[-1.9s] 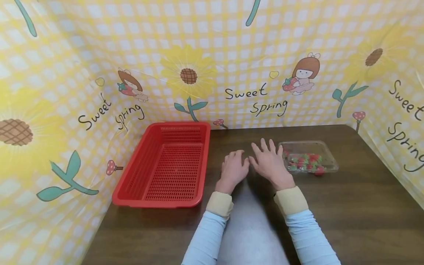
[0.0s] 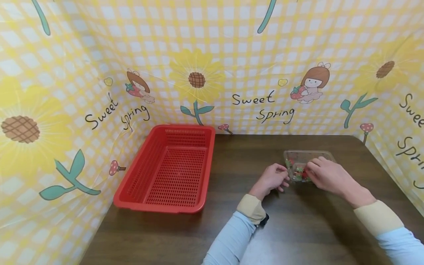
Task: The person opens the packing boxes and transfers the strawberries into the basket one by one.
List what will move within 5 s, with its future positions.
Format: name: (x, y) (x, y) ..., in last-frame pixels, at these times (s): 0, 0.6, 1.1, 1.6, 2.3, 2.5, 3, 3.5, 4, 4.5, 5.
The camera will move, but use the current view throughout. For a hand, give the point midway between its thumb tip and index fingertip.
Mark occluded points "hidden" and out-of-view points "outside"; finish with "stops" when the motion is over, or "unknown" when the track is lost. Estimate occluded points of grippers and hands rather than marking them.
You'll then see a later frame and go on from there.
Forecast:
left hand: (279, 172) (281, 175) (284, 178) stops
right hand: (299, 171) (300, 177) stops

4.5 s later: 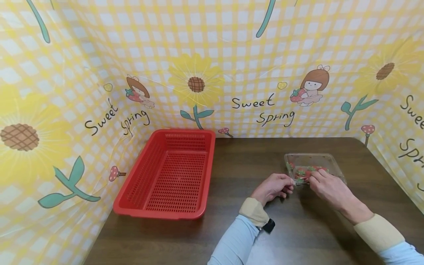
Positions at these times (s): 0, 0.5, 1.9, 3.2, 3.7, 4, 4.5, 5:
left hand: (286, 183) (286, 183) (288, 190) (283, 196) (284, 192) (270, 176) (234, 154) (181, 146)
right hand: (304, 182) (303, 181) (310, 145) (308, 141) (301, 154) (294, 166) (292, 174) (288, 175)

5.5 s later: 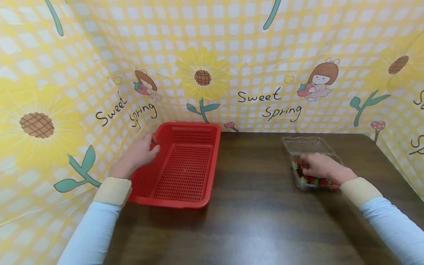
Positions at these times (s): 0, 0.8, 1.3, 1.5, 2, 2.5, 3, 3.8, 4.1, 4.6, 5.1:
red strawberry: (305, 166) (293, 145) (257, 140) (237, 143) (213, 152) (193, 163) (189, 171) hidden hidden (203, 178) (203, 178)
left hand: (151, 145) (142, 153) stops
right hand: (293, 167) (283, 150) (247, 143) (229, 145) (204, 154) (187, 164) (181, 173) (180, 168) (182, 164) (212, 149) (258, 147)

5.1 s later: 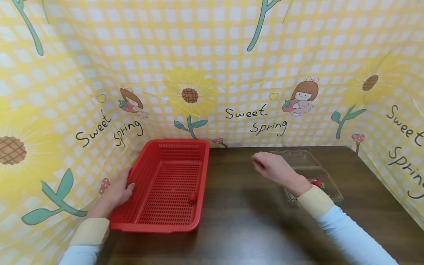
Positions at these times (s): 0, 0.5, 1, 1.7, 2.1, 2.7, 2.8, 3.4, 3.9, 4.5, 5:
red strawberry: (286, 180) (286, 180) (286, 180) (287, 180) (288, 181) (291, 170) (288, 166) (257, 153) (219, 156) (179, 179) (168, 192)
right hand: (247, 163) (277, 171) (277, 177) (279, 183) (279, 183) (285, 174) (283, 171) (249, 157) (213, 159) (175, 181) (164, 193)

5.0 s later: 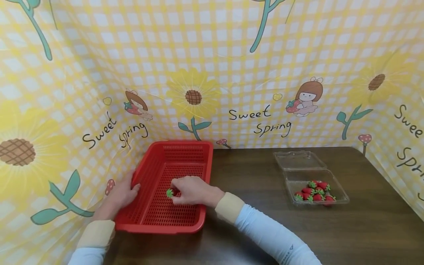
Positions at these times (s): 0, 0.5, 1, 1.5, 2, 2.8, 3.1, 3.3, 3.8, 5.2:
red strawberry: (172, 193) (180, 203) (183, 205) (185, 206) stops
right hand: (168, 194) (175, 205) (175, 204) (169, 195) (188, 175) (241, 163) (264, 165) (279, 168) (299, 180) (297, 188)

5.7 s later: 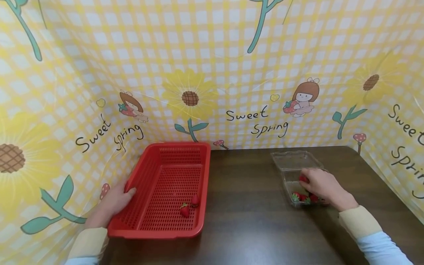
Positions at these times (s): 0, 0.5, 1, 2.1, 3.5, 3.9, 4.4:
red strawberry: (303, 178) (292, 166) (264, 159) (206, 169) (182, 190) (186, 193) (191, 196)
right hand: (294, 181) (281, 170) (252, 161) (196, 170) (176, 190) (179, 191) (174, 180)

